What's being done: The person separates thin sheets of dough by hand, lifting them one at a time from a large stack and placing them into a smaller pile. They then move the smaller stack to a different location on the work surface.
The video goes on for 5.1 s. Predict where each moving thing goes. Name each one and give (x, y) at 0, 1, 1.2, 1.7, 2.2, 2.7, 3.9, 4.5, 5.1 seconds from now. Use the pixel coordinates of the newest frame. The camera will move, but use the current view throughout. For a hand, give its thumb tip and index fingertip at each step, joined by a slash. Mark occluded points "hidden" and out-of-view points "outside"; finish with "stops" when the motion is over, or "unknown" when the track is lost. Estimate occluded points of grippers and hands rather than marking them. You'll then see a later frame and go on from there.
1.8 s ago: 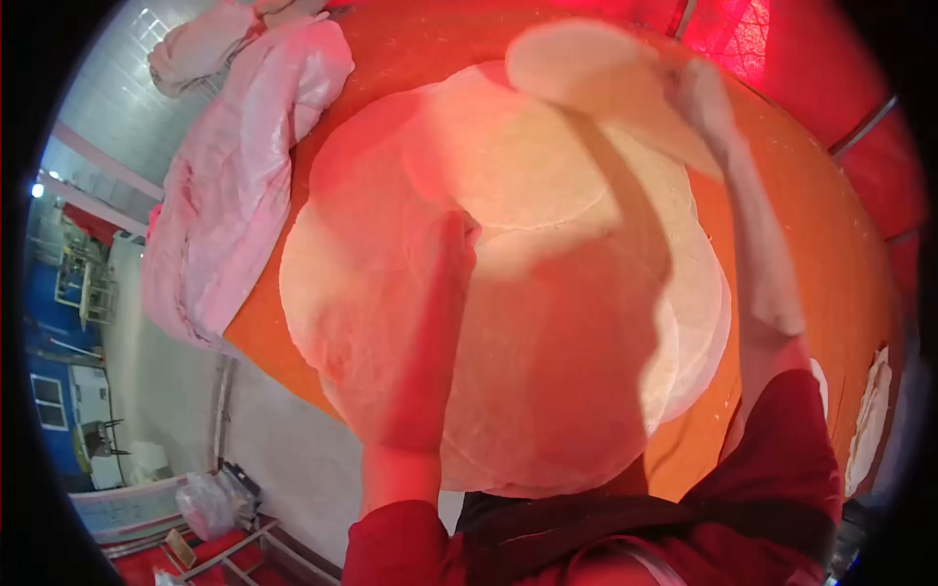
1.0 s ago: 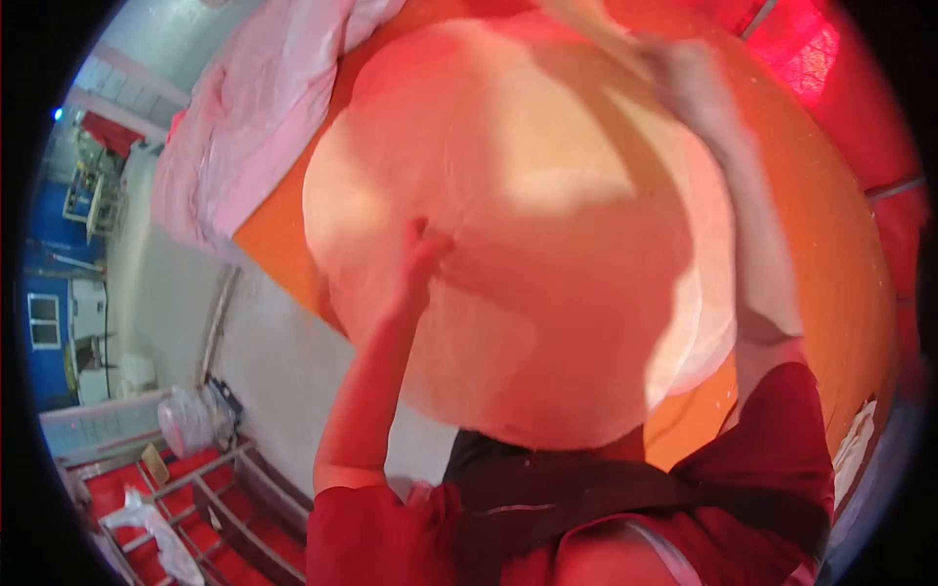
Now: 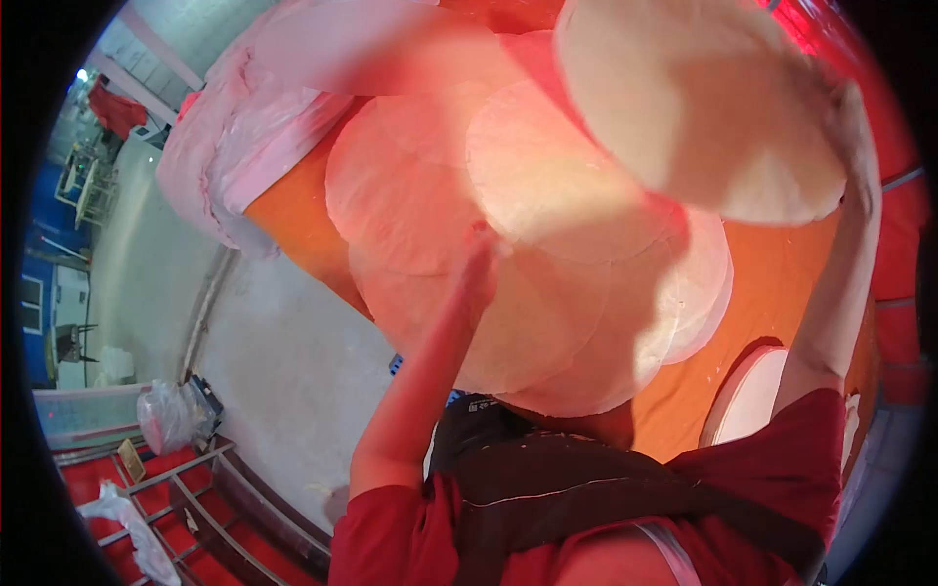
bunch of round dough sheets: (696, 103) (616, 69) outside (466, 80) (458, 130) (565, 150) (570, 271) (571, 272) (626, 298)
left hand: (496, 244)/(494, 233) (423, 154)/(419, 159) (413, 155)/(410, 160) (413, 121)/(412, 123) (386, 151)/(430, 129) (398, 238)/(382, 213) (483, 291)/(482, 272) (474, 254)/(469, 228) (515, 287)/(507, 253)
right hand: (789, 76)/(772, 62) (676, 44)/(665, 45) outside (453, 138)/(456, 113) (470, 213)/(475, 208) (742, 139)/(726, 126) (680, 299)/(681, 285) (689, 300)/(685, 293) (701, 326)/(713, 304)

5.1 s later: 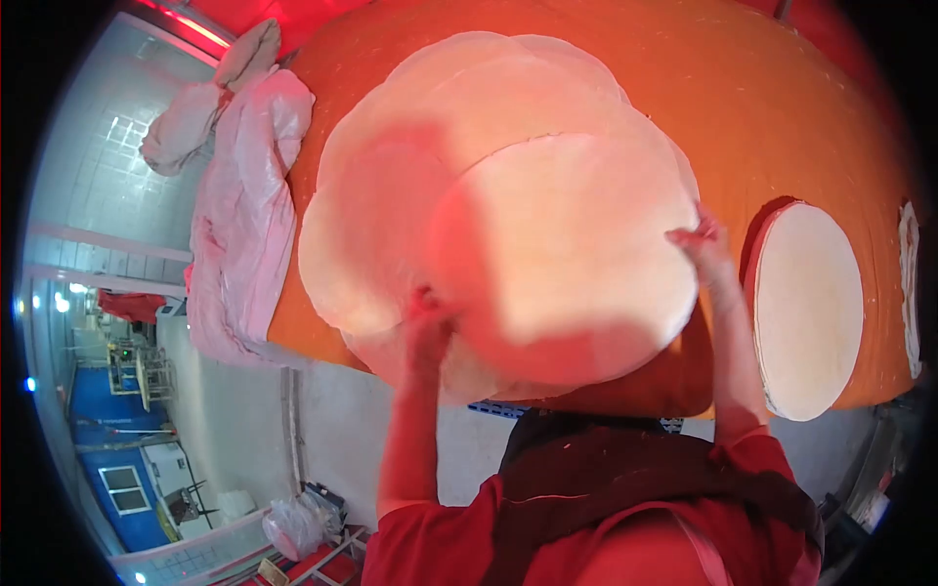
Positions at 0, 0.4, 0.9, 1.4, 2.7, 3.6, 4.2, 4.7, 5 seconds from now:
bunch of round dough sheets: (564, 256) (573, 258) (532, 245) (538, 245) (583, 260) (618, 275) (829, 323) (817, 311) (805, 293)
left hand: (455, 303)/(440, 278) (466, 299)/(487, 281) (486, 296)/(498, 274) (485, 303)/(498, 274) (499, 295)/(494, 269) (484, 257)/(475, 235) (768, 300)/(761, 289) (757, 290)/(748, 255) (718, 277)/(697, 241)
right hand: (668, 237)/(675, 206) (686, 222)/(689, 193) (506, 339)/(524, 264) (532, 310)/(524, 274) (679, 282)/(709, 269) (695, 287)/(702, 266) (854, 347)/(852, 337) (850, 342)/(859, 337) (857, 330)/(863, 315)

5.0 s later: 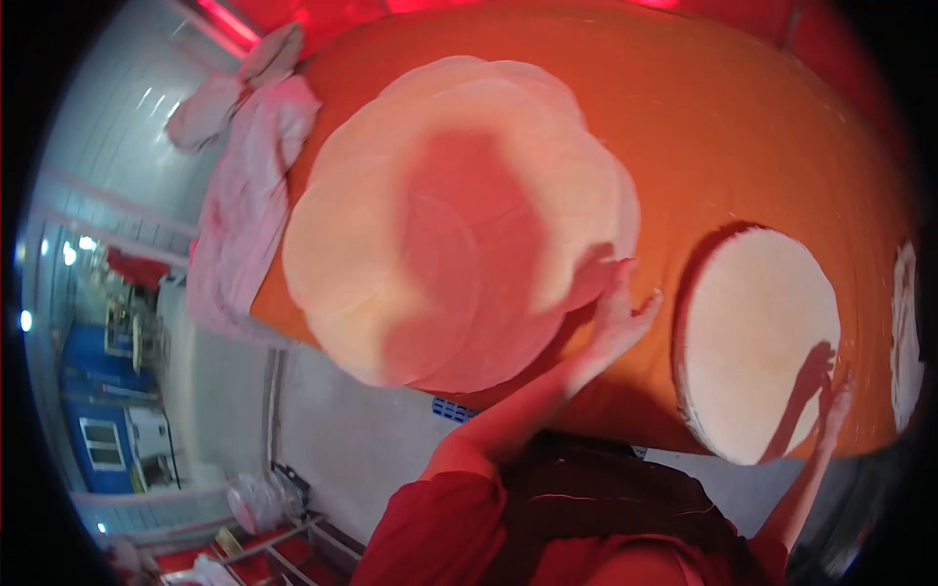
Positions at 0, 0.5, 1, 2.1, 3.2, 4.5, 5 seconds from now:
bunch of round dough sheets: hidden hidden (329, 247) (358, 292) (455, 135) (423, 242) (390, 234)
left hand: (653, 299)/(632, 262) (341, 314)/(338, 304) (309, 313)/(304, 295) (348, 368)/(358, 366) (404, 243)/(405, 232) (368, 339)/(393, 339) (386, 347)/(408, 324)
right hand: (826, 373)/(835, 357) (445, 280)/(440, 248) (356, 299)/(333, 281) (390, 356)/(387, 344) (463, 196)/(457, 180) (444, 311)/(432, 284) (433, 240)/(441, 246)

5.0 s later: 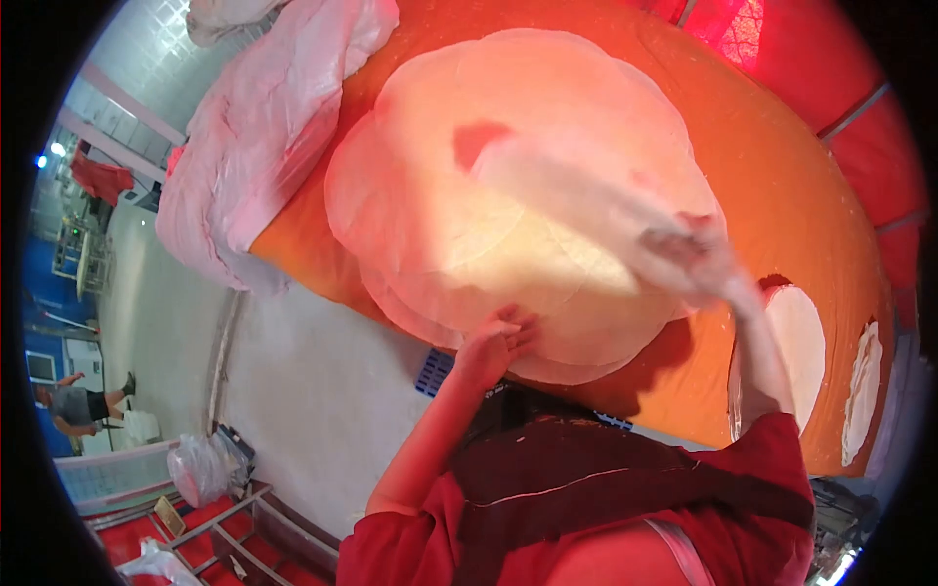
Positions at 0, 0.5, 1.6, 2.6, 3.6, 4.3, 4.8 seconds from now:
bunch of round dough sheets: (594, 205) (639, 185) (514, 13) (449, 23) (394, 154) (522, 122) (554, 261)
left hand: (513, 330)/(521, 304) (499, 284)/(501, 265) (415, 155)/(411, 150) (368, 165)/(368, 154) (318, 221)/(349, 218) (328, 243)/(360, 210) (455, 272)/(440, 273)
right hand: (665, 235)/(661, 242) (681, 149)/(671, 130) (562, 13)/(558, 12) (495, 18)/(487, 21) (433, 198)/(429, 184) (638, 192)/(591, 163) (644, 265)/(650, 249)

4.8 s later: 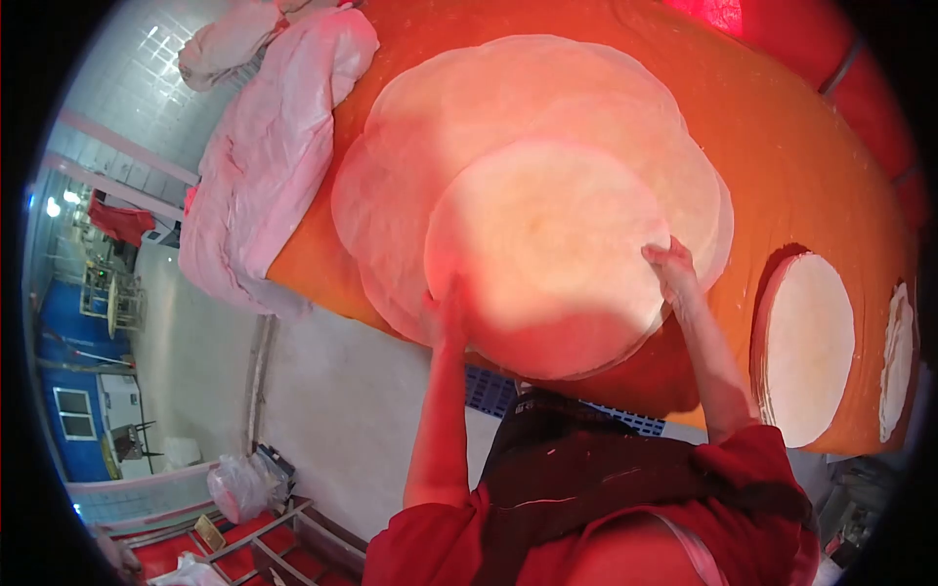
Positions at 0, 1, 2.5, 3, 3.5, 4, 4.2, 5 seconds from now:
bunch of round dough sheets: (547, 256) (619, 262) (810, 336) stops
bunch of round dough sheets: hidden hidden hidden (618, 183) (537, 135) (469, 227) (474, 224) (425, 291)
left hand: (453, 278)/(441, 281) (496, 219)/(481, 209) (529, 288)/(502, 274) (425, 306)/(423, 300) (429, 311)/(432, 303) (409, 306)/(425, 298) (407, 300)/(426, 293) (362, 306)/(383, 281)
right hand: (644, 249)/(649, 232) (687, 254)/(693, 218) (714, 300)/(704, 271) (627, 228)/(625, 223) (539, 187)/(544, 183) (451, 302)/(439, 289) (483, 314)/(473, 300) (460, 338)/(453, 342)

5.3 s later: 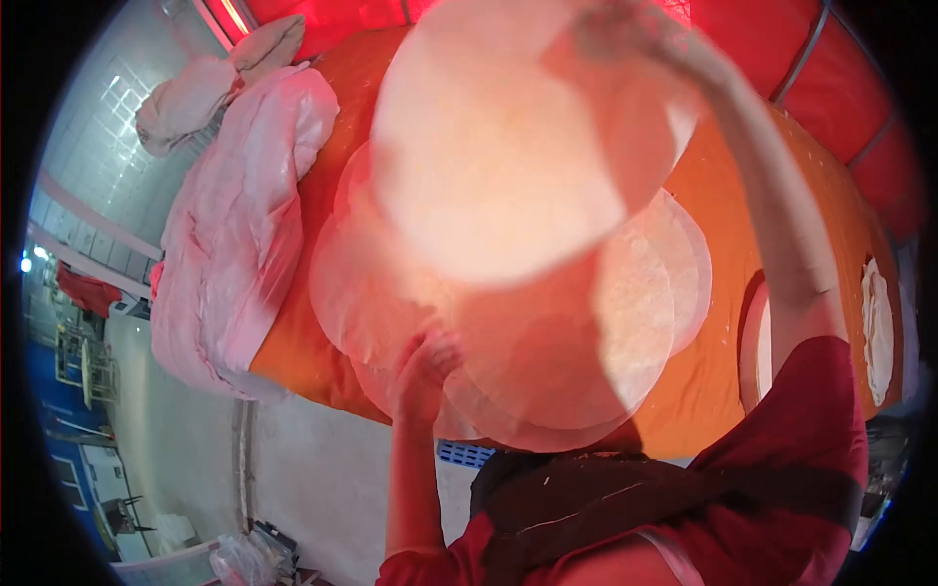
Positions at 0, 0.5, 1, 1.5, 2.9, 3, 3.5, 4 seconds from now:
bunch of round dough sheets: (528, 129) (566, 145) (535, 116) (502, 143) (412, 137) (418, 94) (557, 259) (560, 294)
left hand: (423, 340)/(435, 329) (511, 217)/(507, 211) (458, 214)/(450, 204) (435, 204)/(429, 207) (376, 229)/(381, 228) (416, 282)/(405, 272) (493, 380)/(504, 369) (533, 406)/(530, 361)
right hand: (591, 59)/(578, 57) (563, 186)/(556, 174) (576, 126)/(575, 130) (514, 191)/(503, 180) (452, 135)/(439, 141) (473, 85)/(457, 86) (600, 311)/(581, 291) (594, 357)/(597, 340)

